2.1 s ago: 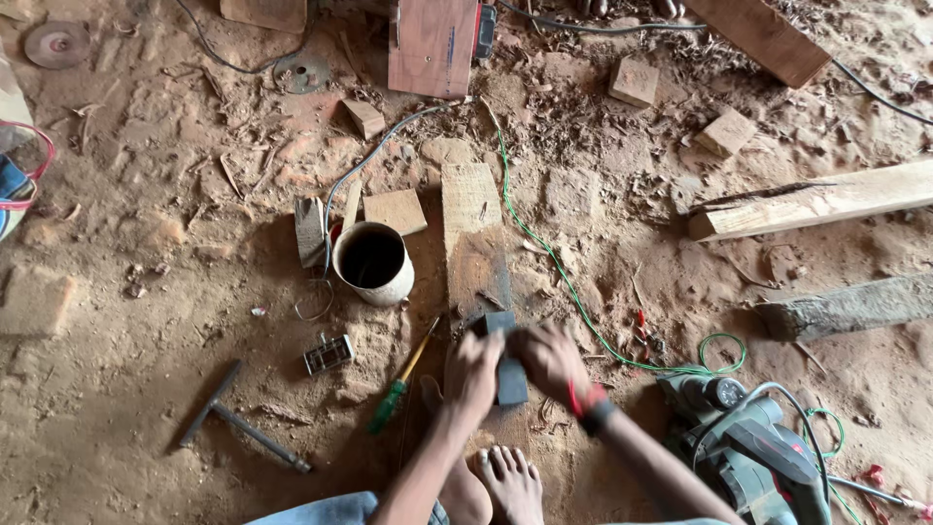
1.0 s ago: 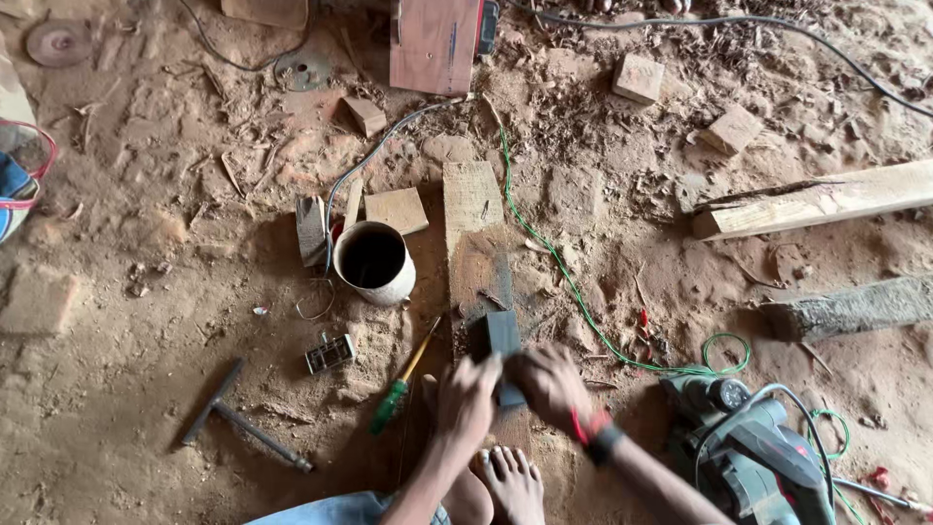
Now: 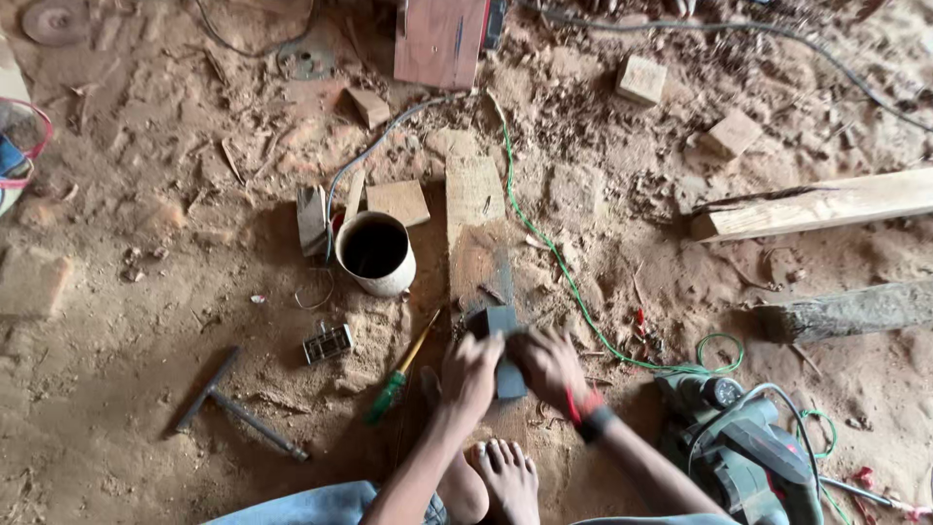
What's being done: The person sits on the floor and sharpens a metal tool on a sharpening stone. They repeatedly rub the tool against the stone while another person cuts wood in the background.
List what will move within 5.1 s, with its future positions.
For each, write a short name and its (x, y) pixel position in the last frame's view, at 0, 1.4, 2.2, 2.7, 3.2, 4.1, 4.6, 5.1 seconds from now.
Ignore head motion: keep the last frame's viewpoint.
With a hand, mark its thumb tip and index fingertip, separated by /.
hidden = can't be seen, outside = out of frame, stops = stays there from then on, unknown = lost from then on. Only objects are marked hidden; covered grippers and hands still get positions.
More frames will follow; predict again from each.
small metal blade: (504, 338) (510, 309) (510, 375) (507, 381) (507, 372) (509, 335) (512, 331) (506, 323)
left hand: (493, 345)/(491, 371) (502, 304)/(505, 299) (503, 376)/(503, 366) (498, 374)/(490, 377) (506, 371)/(502, 373) (499, 343)/(499, 359) (500, 325)/(493, 359) (491, 323)/(493, 355)
right hand: (515, 358)/(507, 346) (521, 318)/(518, 308) (524, 380)/(513, 372) (518, 392)/(511, 381) (521, 387)/(511, 376) (522, 357)/(511, 349) (520, 345)/(513, 339) (520, 344)/(511, 333)

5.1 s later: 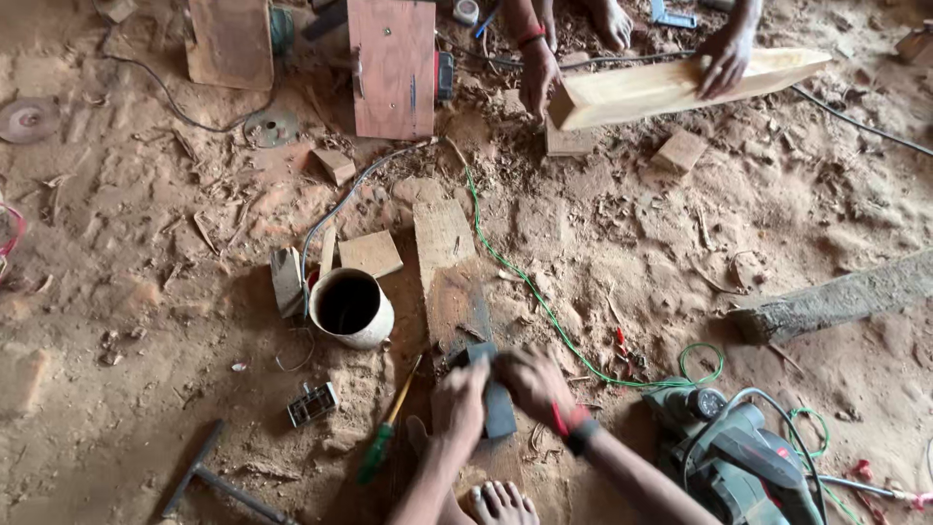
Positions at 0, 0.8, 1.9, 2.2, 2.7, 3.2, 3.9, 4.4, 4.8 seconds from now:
small metal blade: (490, 362) (495, 376) (496, 362) (496, 398) (494, 415) (496, 420) (495, 354) (492, 363) (496, 383)
left hand: (474, 363)/(481, 395) (478, 388)/(489, 391) (480, 360)/(487, 360) (484, 403)/(493, 392) (478, 412)/(484, 402) (487, 408)/(492, 402) (484, 359)/(490, 364) (480, 363)/(490, 365) (471, 390)/(475, 389)
right hand: (506, 381)/(495, 371) (507, 402)/(503, 389) (502, 373)/(499, 361) (505, 420)/(501, 412) (503, 439)/(498, 429) (505, 442)/(498, 436) (509, 377)/(500, 370) (502, 381)/(494, 376) (505, 398)/(499, 388)

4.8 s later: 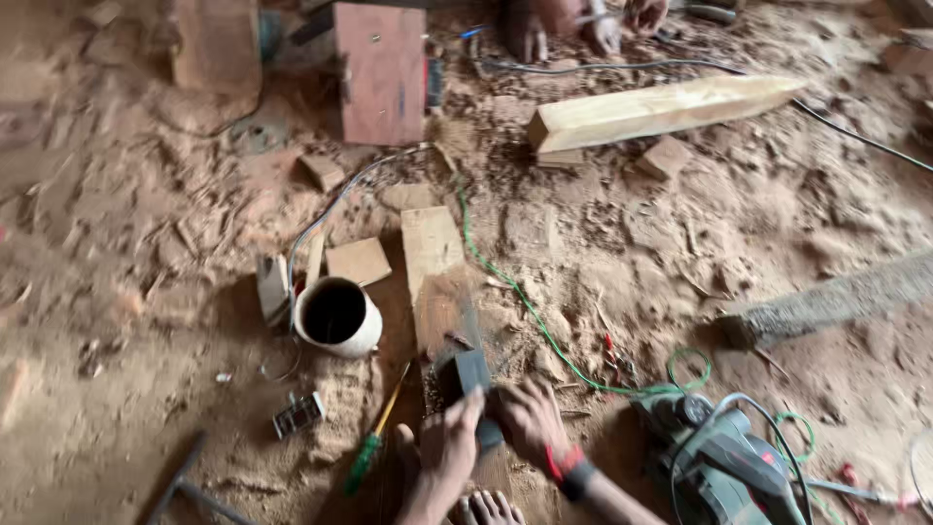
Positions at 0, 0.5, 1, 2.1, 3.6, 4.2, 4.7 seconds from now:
small metal blade: (487, 395) (485, 405) (484, 397) (483, 379) stops
left hand: (462, 403)/(466, 402) (467, 392)/(483, 412) (468, 378)/(478, 377) (469, 379)/(481, 376) (464, 369)/(470, 367) (468, 382)/(477, 391) (470, 380)/(479, 395)
right hand: (496, 410)/(490, 400) (494, 427)/(488, 416) (490, 414)/(485, 408) (493, 402)/(488, 395) (484, 385)/(481, 375) (495, 404)/(486, 397) (488, 394)/(480, 388)

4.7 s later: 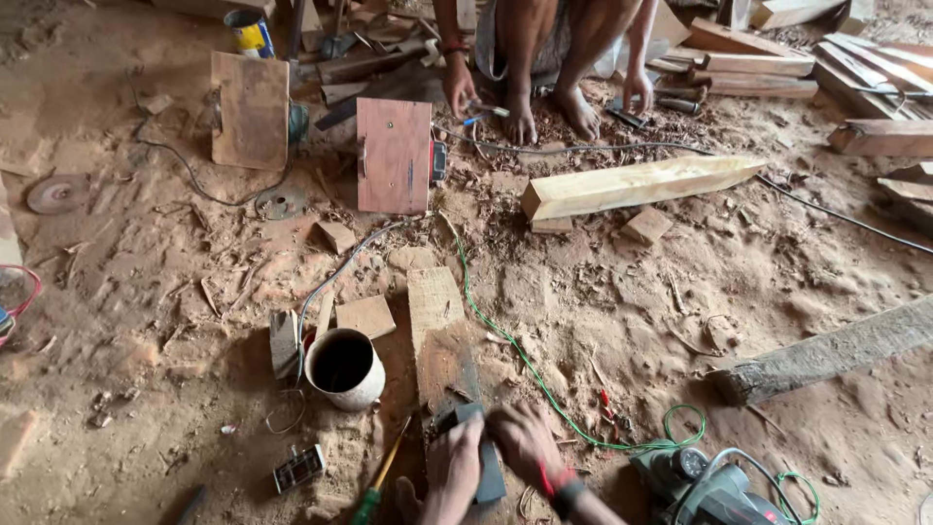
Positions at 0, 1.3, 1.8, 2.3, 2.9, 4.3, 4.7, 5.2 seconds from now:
small metal blade: (485, 417) (501, 426) (492, 432) (490, 442) (489, 408) (486, 421) (490, 441) (472, 459)
left hand: (476, 418)/(485, 435) (488, 428)/(493, 435) (478, 431)/(489, 436) (477, 438)/(485, 438) (476, 413)/(483, 422) (486, 414)/(491, 410) stops
right hand: (493, 432)/(486, 427) (519, 445)/(507, 428) (506, 451)/(497, 439) (502, 457)/(493, 450) (503, 428)/(494, 417) (502, 449)/(497, 441) (499, 461)/(494, 448) (486, 474)/(478, 461)

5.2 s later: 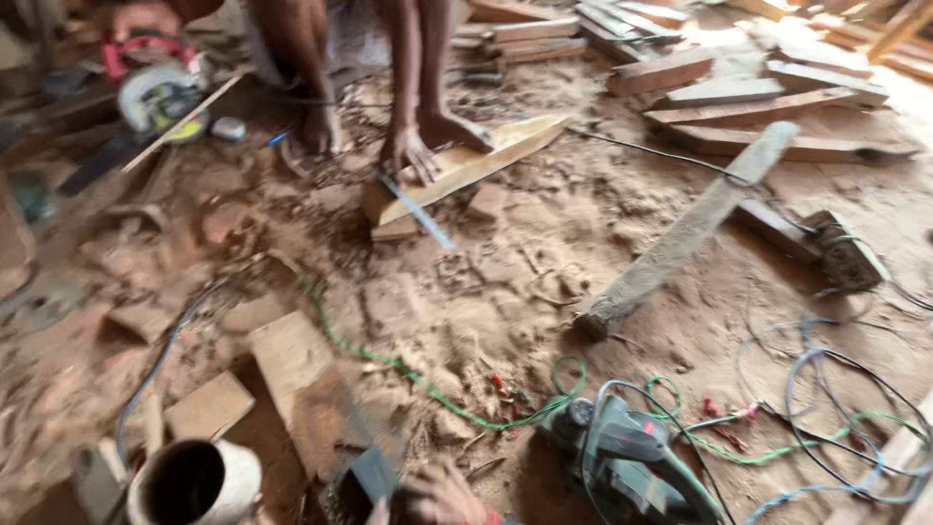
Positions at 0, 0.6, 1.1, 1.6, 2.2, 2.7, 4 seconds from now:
small metal blade: (395, 499) (394, 456) (401, 446) (395, 443) (397, 446) (393, 445) (398, 479)
left hand: (391, 450)/(400, 440) (381, 466)/(388, 454) (391, 458)/(396, 454) (385, 450)/(393, 443) (385, 453)/(395, 458) (379, 452)/(392, 461) (383, 466)/(394, 459)
right hand: (413, 509)/(401, 499) (414, 477)/(404, 472) (416, 460)/(408, 457) (418, 465)/(406, 457) (413, 461)/(407, 452) (413, 458)/(405, 453) (412, 489)/(402, 486)

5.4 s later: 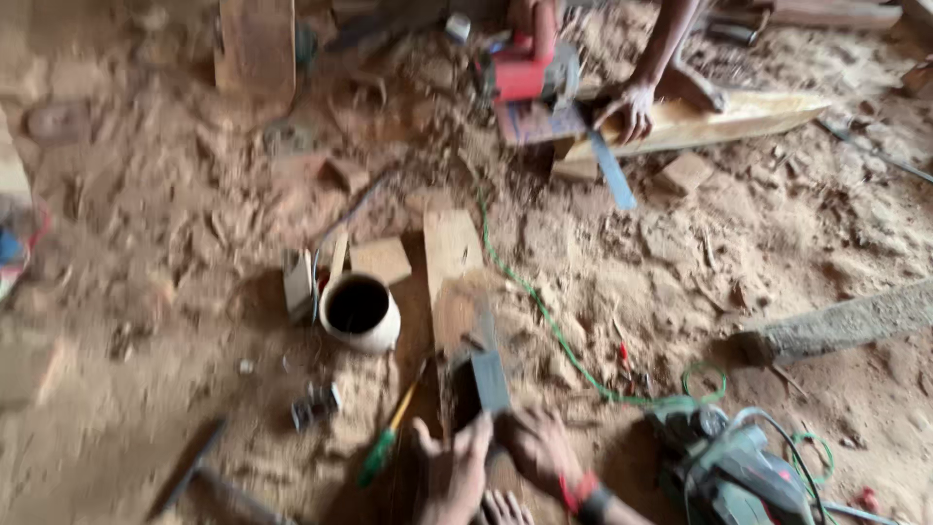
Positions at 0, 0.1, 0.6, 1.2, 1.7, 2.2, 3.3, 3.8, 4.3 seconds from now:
small metal blade: (494, 421) (491, 406) (487, 407) (487, 389) (489, 398) (488, 395) (488, 357) (486, 364) (486, 372)
left hand: (478, 411)/(487, 400) (472, 401)/(479, 396) (472, 405)/(477, 395) (472, 386)/(479, 389) (472, 400)/(476, 397) (477, 396)/(481, 389) (477, 359)/(479, 358) (472, 373)/(476, 373) (467, 373)/(480, 375)
right hand: (510, 424)/(498, 410) (508, 424)/(496, 409) (501, 424)/(493, 417) (505, 411)/(493, 397) (506, 414)/(495, 407) (504, 412)/(494, 399) (499, 380)/(494, 368) (499, 387)/(490, 379) (501, 400)/(492, 389)

